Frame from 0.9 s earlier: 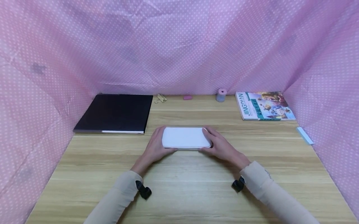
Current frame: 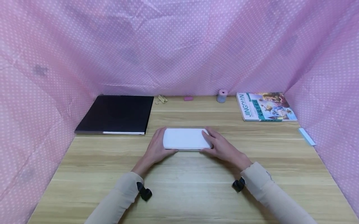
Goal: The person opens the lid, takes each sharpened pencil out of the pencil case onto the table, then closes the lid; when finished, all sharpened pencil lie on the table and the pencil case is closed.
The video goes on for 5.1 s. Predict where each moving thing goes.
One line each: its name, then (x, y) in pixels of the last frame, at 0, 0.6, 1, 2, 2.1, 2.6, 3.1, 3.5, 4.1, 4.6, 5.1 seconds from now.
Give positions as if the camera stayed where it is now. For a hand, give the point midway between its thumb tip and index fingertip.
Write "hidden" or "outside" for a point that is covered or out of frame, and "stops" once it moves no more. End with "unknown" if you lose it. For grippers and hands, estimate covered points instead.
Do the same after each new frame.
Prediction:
white pencil case: (187, 139) (188, 139) (188, 138) (186, 133) stops
black striped pencil: hidden hidden hidden hidden hidden hidden hidden (183, 139) (185, 139) (188, 137) (227, 128)
right hand: (201, 142) (201, 142) (201, 140) (208, 117) (208, 117) (209, 118) (199, 131) (195, 138) (194, 139) (198, 137) (234, 130)

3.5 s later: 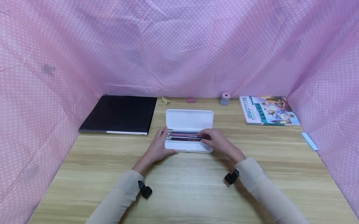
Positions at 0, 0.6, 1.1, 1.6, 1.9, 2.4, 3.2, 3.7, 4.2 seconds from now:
black striped pencil: (186, 140) (188, 140) (191, 138) (230, 131) (239, 131) (235, 131) stops
right hand: (198, 139) (197, 140) (201, 138) (237, 133) (245, 133) (243, 132) (225, 131) (199, 142) (198, 142)

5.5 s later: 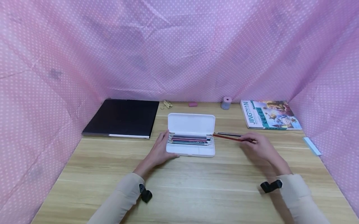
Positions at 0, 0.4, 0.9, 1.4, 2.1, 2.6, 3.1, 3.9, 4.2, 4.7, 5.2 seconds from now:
blue striped pencil: hidden hidden hidden hidden hidden (189, 144) (195, 141) (237, 145) (242, 149) stops
right hand: (241, 142) (245, 142) (245, 142) (239, 138) (198, 142) (198, 145) (201, 143) (243, 147) (250, 151) (249, 149) (247, 149)

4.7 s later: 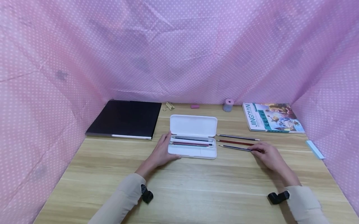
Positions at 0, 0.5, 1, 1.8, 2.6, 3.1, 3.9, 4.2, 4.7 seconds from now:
pink striped pencil with dark end: hidden hidden hidden (190, 144) (191, 145) (210, 143) (242, 152) stops
right hand: (251, 151) (249, 151) (222, 144) (198, 145) (199, 146) (217, 145) (251, 155) stops

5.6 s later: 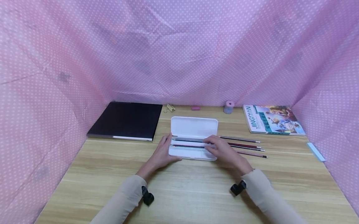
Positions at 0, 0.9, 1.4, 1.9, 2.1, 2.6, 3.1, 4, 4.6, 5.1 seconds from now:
teal striped pencil: (191, 147) (191, 147) (199, 142) (224, 149) (235, 152) (244, 160) (245, 161) stops
right hand: (203, 146) (198, 149) (206, 145) (230, 150) (241, 155) (252, 162) (254, 163) (229, 149) (200, 145) (199, 147)

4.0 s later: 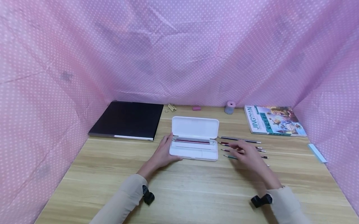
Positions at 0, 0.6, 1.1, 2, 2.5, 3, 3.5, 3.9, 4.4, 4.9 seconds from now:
pink striped pencil: (193, 142) (193, 142) (192, 147) (198, 147) (221, 152) (249, 168) (250, 169) (250, 169) stops
right hand: (229, 149) (201, 145) (200, 147) (204, 149) (230, 156) (257, 171) (261, 173) (261, 173) (248, 162) (215, 152)

